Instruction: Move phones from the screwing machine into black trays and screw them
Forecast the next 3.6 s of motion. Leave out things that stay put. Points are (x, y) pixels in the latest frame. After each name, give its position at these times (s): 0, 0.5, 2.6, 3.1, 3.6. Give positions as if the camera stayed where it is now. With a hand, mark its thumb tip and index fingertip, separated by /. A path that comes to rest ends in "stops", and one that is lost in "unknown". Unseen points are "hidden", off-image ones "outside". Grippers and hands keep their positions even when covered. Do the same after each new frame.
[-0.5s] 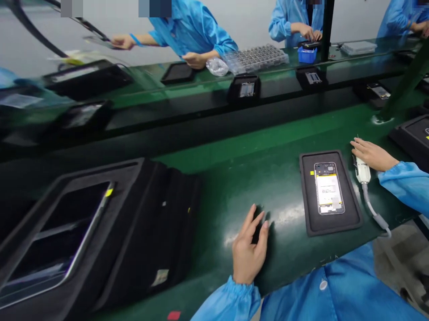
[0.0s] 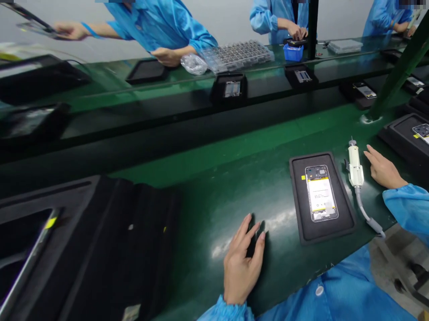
smartphone: (321, 193) (321, 193) outside outside outside
black foam tray: (322, 196) (322, 196) outside outside outside
left hand: (263, 235)/(260, 223) (288, 201)/(286, 191) unknown

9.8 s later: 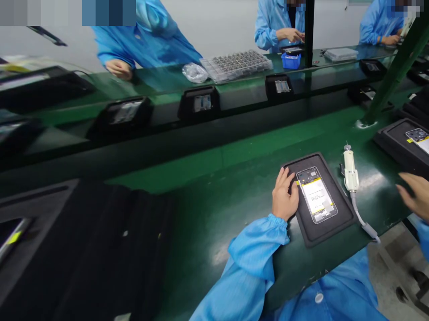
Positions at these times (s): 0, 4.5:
white electric screwdriver: (350, 169) (363, 207)
left hand: (293, 183)/(296, 173) (375, 213)/(367, 185)

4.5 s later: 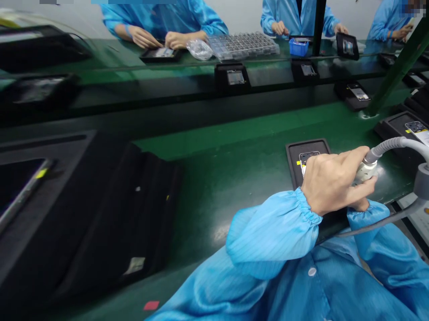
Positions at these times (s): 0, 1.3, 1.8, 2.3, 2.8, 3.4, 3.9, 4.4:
smartphone: (311, 166) (311, 166) (311, 166) (320, 171) (305, 169) (313, 182) hidden hidden
black foam tray: (312, 174) (312, 174) (312, 174) (312, 174) (312, 174) (317, 185) outside hidden
white electric screwdriver: (362, 171) (350, 185) (382, 169) (364, 159) stops
left hand: (372, 174)/(367, 151) (322, 169)/(318, 153) (300, 181)/(292, 165) (317, 171)/(307, 155) (305, 169)/(296, 147) (296, 202)/(287, 188) unknown

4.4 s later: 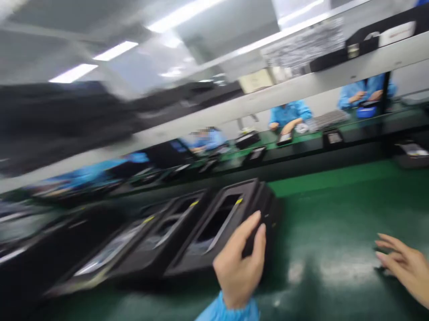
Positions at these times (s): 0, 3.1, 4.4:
smartphone: hidden (402, 218) (418, 221)
left hand: (265, 226)/(261, 213) (412, 257)/(424, 230) (427, 236)/(409, 223)

